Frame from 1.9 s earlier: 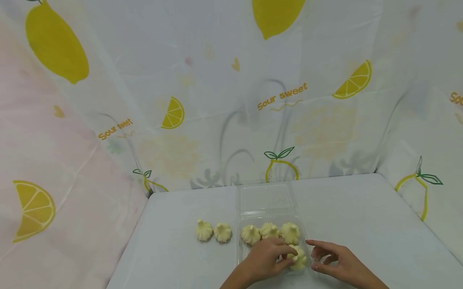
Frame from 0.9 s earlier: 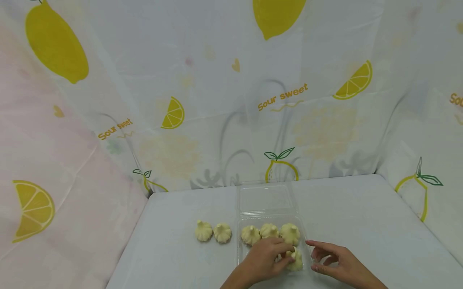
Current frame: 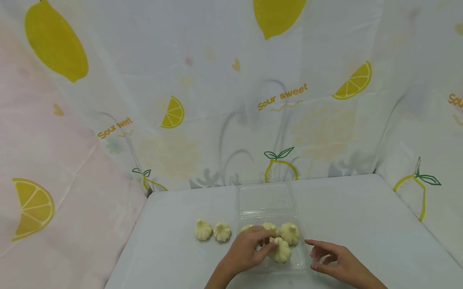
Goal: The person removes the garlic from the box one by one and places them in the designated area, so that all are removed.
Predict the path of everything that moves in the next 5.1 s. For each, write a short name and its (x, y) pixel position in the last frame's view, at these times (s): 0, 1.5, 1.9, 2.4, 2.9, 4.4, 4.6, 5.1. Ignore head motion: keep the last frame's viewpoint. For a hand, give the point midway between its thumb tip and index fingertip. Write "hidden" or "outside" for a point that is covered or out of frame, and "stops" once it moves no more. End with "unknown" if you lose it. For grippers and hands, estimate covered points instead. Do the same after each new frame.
white garlic bulb: (280, 250) (236, 227) (225, 224) (212, 219) (200, 216) (185, 226) stops
left hand: (275, 245) (228, 223) (216, 220) (202, 215) (188, 212) (177, 220) (178, 222) (179, 224)

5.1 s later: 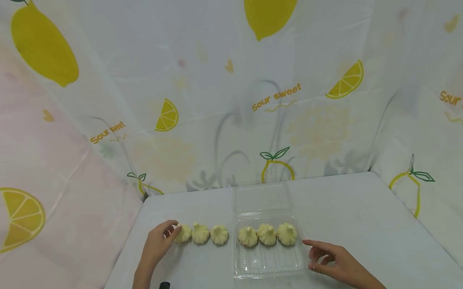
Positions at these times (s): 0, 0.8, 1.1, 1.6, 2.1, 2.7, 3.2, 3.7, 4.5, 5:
left hand: (176, 228) (176, 227) (178, 227) (186, 225) (201, 225) (218, 225) (229, 227) (238, 230) (246, 232) (248, 234)

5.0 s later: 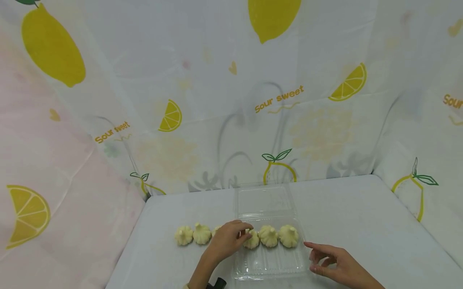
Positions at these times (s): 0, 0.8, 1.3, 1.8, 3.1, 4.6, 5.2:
white garlic bulb: (250, 238) (251, 238) (247, 235) (243, 233) (220, 237) (219, 253) (218, 255)
left hand: (249, 236) (247, 233) (243, 231) (237, 229) (213, 233) (213, 248) (214, 250)

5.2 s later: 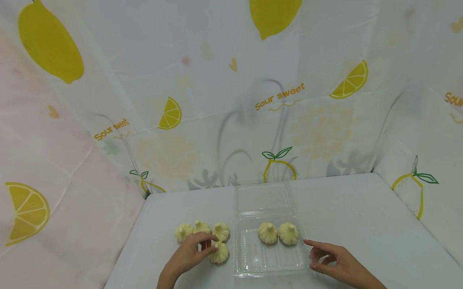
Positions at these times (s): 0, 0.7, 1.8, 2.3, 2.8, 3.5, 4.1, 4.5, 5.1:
white garlic bulb: (268, 233) (268, 233) (268, 233) (268, 233) (268, 233) (269, 234) (269, 236) (265, 237) (258, 236)
left hand: (214, 248) (225, 241) (250, 226) (260, 226) (266, 227) (268, 228) (265, 228) (261, 228) (253, 226)

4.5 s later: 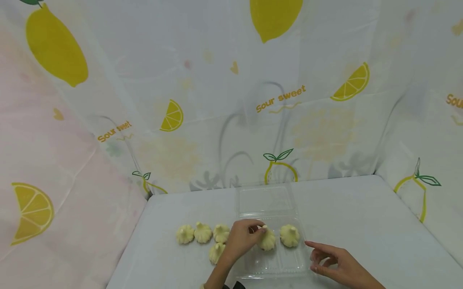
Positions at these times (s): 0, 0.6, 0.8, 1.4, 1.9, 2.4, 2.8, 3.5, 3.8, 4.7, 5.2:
white garlic bulb: (266, 239) (259, 238) (255, 236) (241, 235) (228, 234) (218, 233) (211, 236) (203, 242) (201, 248) (200, 252) (200, 254)
left hand: (262, 230) (254, 228) (250, 227) (235, 227) (221, 227) (210, 227) (203, 228) (195, 234) (194, 240) (195, 245) (197, 246)

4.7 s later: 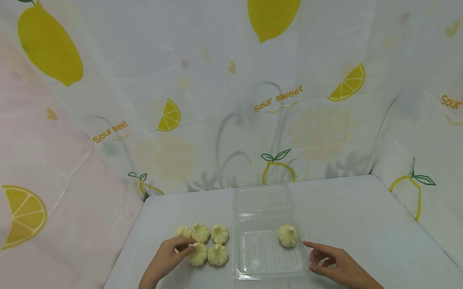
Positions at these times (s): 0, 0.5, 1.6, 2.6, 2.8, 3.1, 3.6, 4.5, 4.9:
left hand: (193, 247) (194, 247) (219, 236) (250, 231) (256, 229) (264, 227) (274, 224) (288, 229) (290, 232)

